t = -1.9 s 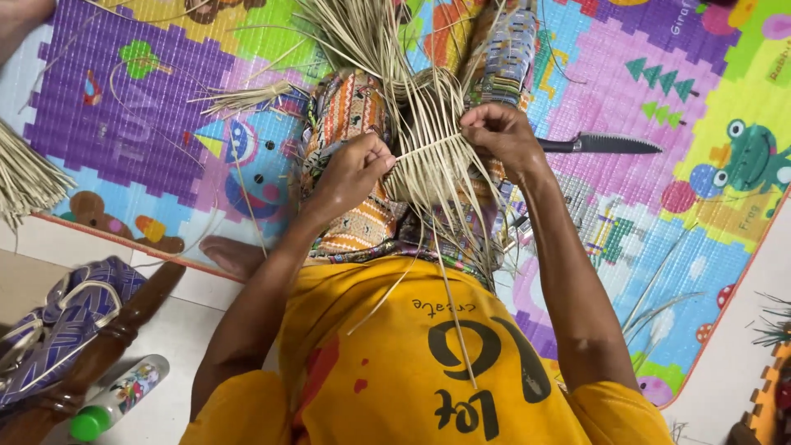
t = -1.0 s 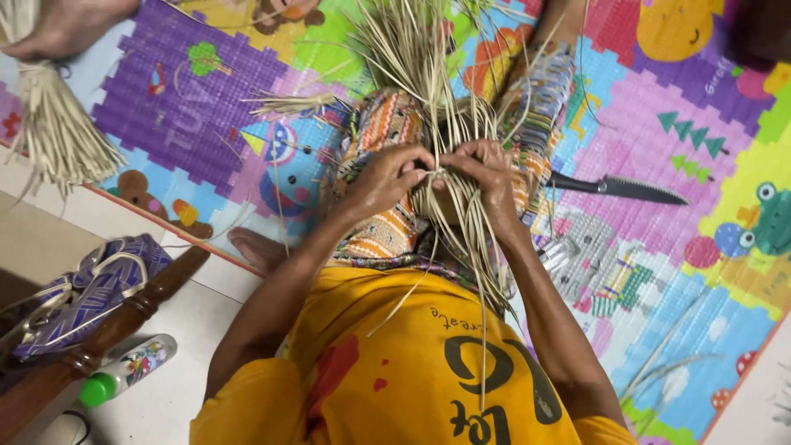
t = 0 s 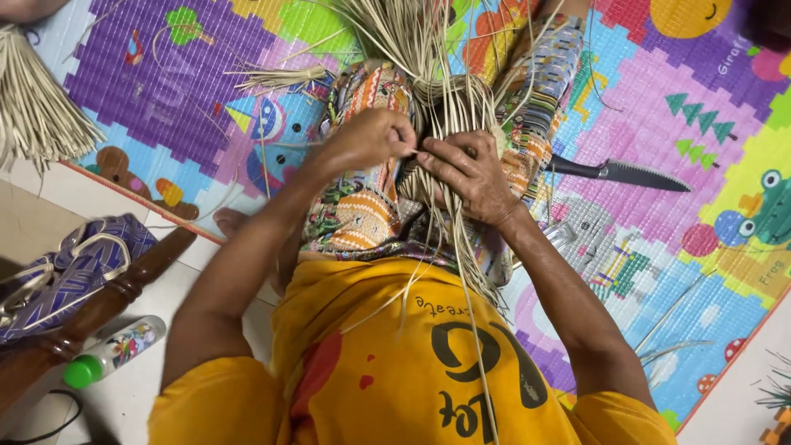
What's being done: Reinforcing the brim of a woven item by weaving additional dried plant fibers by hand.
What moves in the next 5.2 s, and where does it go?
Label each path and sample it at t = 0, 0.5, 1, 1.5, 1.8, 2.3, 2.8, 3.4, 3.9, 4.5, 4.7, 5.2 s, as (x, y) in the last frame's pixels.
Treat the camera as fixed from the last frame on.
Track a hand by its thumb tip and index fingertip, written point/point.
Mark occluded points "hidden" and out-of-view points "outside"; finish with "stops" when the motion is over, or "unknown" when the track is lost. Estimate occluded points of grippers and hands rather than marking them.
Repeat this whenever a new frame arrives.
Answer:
woven straw item with loose fiber ends: (451, 161) (464, 168) (457, 165) (449, 165) (453, 167) (452, 174) (457, 175) (469, 180) (469, 173) (461, 183) stops
left hand: (400, 139)/(402, 142) (265, 165)/(273, 122) (318, 167)/(312, 166) (423, 152)/(432, 129) (425, 155)/(424, 135) (422, 154)/(426, 133) (431, 158)/(433, 128) (436, 157)/(461, 109) (434, 158)/(444, 145) (434, 154)/(439, 154) (435, 158)/(436, 146) (444, 156)/(444, 150)
right hand: (426, 185)/(417, 155) (431, 185)/(422, 162) (426, 191)/(416, 166) (453, 148)/(452, 128) (436, 146)/(436, 145) (433, 138)/(440, 140) (446, 133)/(450, 135) (454, 168)/(464, 135) (499, 155)/(499, 116) (444, 170)/(447, 168) (442, 173)/(450, 174) (454, 169)/(458, 173)

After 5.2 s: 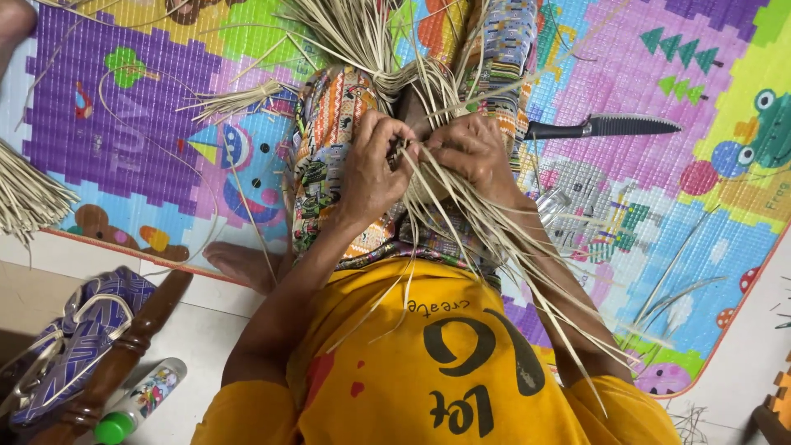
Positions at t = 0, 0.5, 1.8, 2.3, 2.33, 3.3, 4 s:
left hand: (408, 144)/(407, 138) (410, 142)/(410, 135) (425, 137)/(418, 128) (429, 138)/(428, 86) (430, 138)/(430, 94) (425, 147)/(434, 132) (442, 139)/(437, 121)
right hand: (421, 157)/(426, 161) (421, 168)/(430, 157) (437, 147)/(437, 140) (482, 130)/(493, 98) (472, 137)/(481, 108) (455, 141)/(456, 135) (450, 140)/(448, 129)

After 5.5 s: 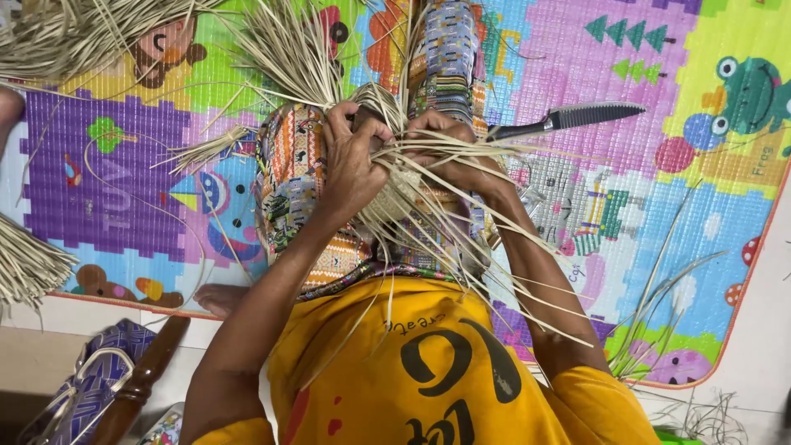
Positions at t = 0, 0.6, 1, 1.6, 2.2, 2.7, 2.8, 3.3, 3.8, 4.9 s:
woven straw item with loose fiber ends: (395, 185) (396, 186) (399, 182) (393, 195) (390, 201) (377, 196) (360, 195) (384, 176) (384, 189) (377, 193)
left hand: (387, 159)/(386, 143) (382, 170)/(385, 137) (389, 153)/(392, 142) (385, 159)/(386, 146) (384, 167)/(383, 154) (369, 165)/(367, 155) (366, 157)/(359, 150) (400, 135)/(386, 128) (394, 138)/(374, 141) (162, 95)/(167, 93)
right hand: (407, 162)/(408, 140) (401, 130)/(400, 118) (418, 150)/(416, 136) (403, 125)/(404, 117) (409, 138)/(408, 134) (393, 154)/(391, 149) (409, 177)/(397, 176) (417, 162)/(414, 152) (406, 158)/(402, 149) (512, 208)/(516, 203)

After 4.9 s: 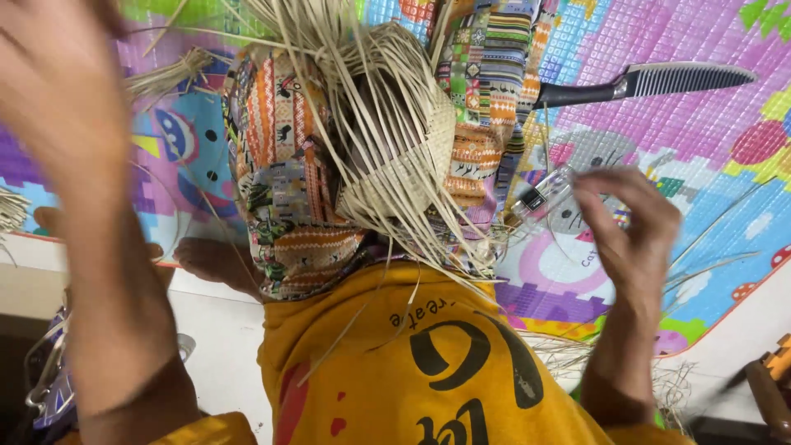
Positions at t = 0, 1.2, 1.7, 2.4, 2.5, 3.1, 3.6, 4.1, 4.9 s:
woven straw item with loose fiber ends: (398, 155) (422, 124) (411, 146) (407, 146) (410, 147) (410, 152) (401, 147) (398, 138) (410, 144)
thin dried fiber strand: hidden (629, 157) (500, 190) (499, 131) (499, 123) (498, 71) (475, 68) (478, 77) (466, 134)
left hand: (62, 18)/(71, 14) (443, 76)/(457, 71) (451, 80)/(441, 98) (448, 87)/(435, 102) (449, 88)/(438, 101) (445, 101)/(445, 114) (432, 80)/(441, 90) (436, 85)/(437, 89) (415, 120)/(420, 125)
right hand: (573, 196)/(580, 189) (716, 197)/(712, 207) (642, 238)/(603, 175) (420, 228)/(421, 183) (419, 230)/(421, 182) (477, 216)/(468, 204) (431, 121)/(445, 127) (451, 109)/(448, 98) (438, 113)/(440, 111)

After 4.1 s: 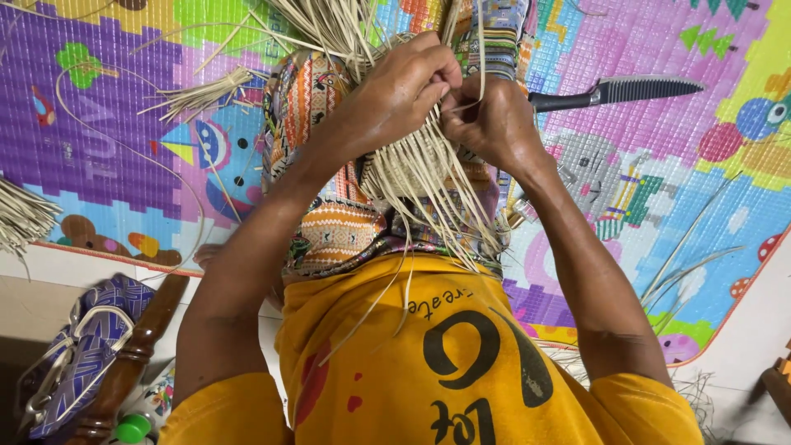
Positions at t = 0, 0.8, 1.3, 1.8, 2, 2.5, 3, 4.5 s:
woven straw item with loose fiber ends: (410, 148) (418, 155) (407, 161) (412, 169) (411, 154) (416, 129) (417, 125) (412, 115)
thin dried fiber strand: (477, 87) (468, 134) (465, 124) (469, 145) (470, 153) (473, 170) hidden hidden
left hand: (445, 87)/(445, 87) (427, 120)/(430, 126) (431, 110)/(436, 123) (445, 115)/(438, 114) (438, 126)/(432, 123) (449, 171)/(421, 136) (457, 180)/(434, 120) (450, 184)/(444, 123)
right hand: (455, 120)/(452, 111) (445, 121)/(447, 118) (462, 127)/(465, 121) (457, 123)/(459, 123) (464, 133)/(457, 137) (496, 212)/(495, 213) (446, 112)/(437, 100) (444, 115)/(446, 106)

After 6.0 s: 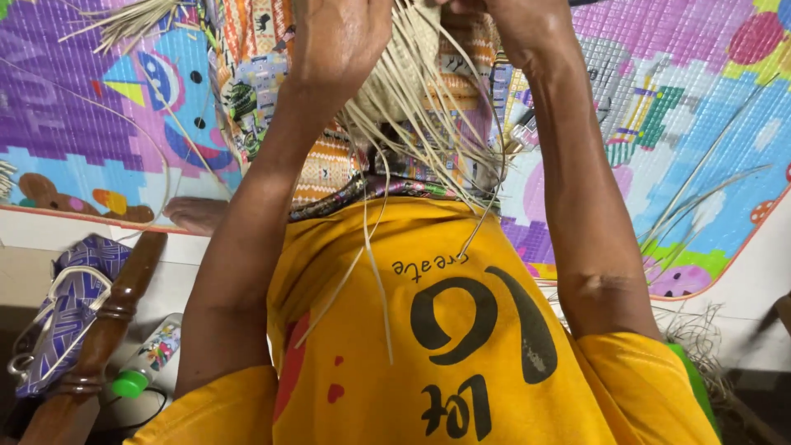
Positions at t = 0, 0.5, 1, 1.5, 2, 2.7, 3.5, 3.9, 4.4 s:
woven straw item with loose fiber ends: (398, 62) (401, 83) (382, 35) (374, 99) (375, 101) (366, 86) (357, 85) (369, 63) (366, 86)
thin dried fiber strand: hidden hidden outside (337, 22) (364, 64) (354, 59) hidden hidden hidden
left hand: outside (414, 3)/outside outside/(310, 10) (344, 40)/(342, 39) (314, 77)/(310, 93) (309, 90)/(313, 68) outside (230, 144)/(230, 126) (226, 50)/(230, 43)

